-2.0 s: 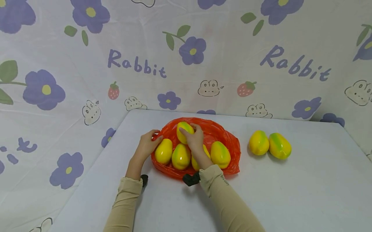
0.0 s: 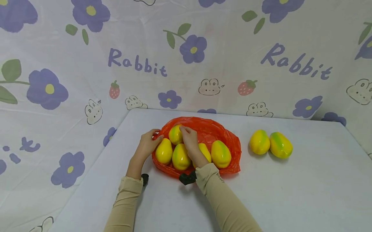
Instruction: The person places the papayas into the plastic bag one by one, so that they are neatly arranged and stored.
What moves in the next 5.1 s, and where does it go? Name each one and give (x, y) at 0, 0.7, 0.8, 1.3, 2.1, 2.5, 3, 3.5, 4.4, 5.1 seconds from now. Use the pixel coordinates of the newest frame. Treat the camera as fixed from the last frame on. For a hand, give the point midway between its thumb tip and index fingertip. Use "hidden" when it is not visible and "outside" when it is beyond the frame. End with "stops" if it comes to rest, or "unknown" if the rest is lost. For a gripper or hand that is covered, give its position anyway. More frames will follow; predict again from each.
right hand: (185, 125) (184, 127) (184, 128) (185, 126) (186, 123) (190, 120) (197, 116) (207, 115) (227, 116) (239, 118)

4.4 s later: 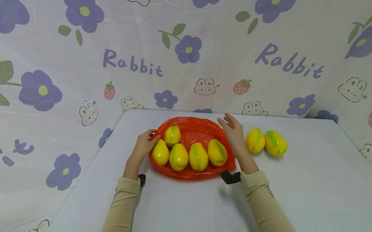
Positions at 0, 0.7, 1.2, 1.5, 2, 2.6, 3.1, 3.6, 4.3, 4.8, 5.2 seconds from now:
yellow papaya: (276, 143) (276, 143) (276, 143) (276, 143) (276, 143) (276, 143) (276, 143) (274, 142) (274, 142) (276, 141) (277, 136)
right hand: (222, 115) (234, 118) (243, 118) (250, 118) (264, 118) (277, 123) (278, 131) (275, 133) (273, 133) (275, 131) (276, 127)

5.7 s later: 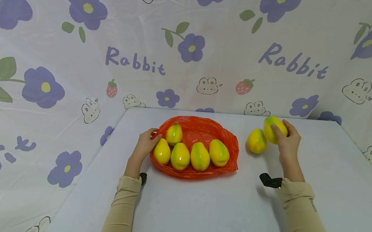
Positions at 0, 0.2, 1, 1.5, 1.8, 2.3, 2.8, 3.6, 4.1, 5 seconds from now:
yellow papaya: (275, 130) (269, 126) (247, 122) (235, 123) (229, 123) (217, 125) (207, 128) (197, 130) (194, 131) (191, 133)
right hand: (274, 121) (268, 118) (248, 114) (236, 114) (230, 115) (219, 117) (210, 119) (200, 121) (197, 121) (195, 122)

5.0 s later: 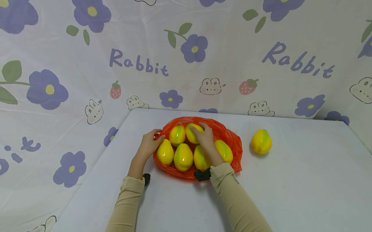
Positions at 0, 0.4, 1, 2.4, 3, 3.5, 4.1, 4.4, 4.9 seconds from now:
right hand: (198, 123) (200, 124) (198, 126) (201, 123) (204, 120) (212, 117) (227, 117) (237, 118) (251, 119)

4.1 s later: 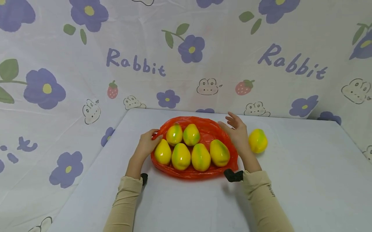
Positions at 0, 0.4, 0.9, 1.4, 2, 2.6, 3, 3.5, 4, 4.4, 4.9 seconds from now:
yellow papaya: (257, 141) (257, 141) (257, 141) (257, 141) (257, 141) (258, 141) (258, 141) (255, 137) (244, 130) (235, 128) (225, 127)
right hand: (224, 117) (234, 118) (247, 119) (258, 124) (258, 131) (257, 132) (258, 132) (255, 128) (245, 123) (236, 121) (226, 120)

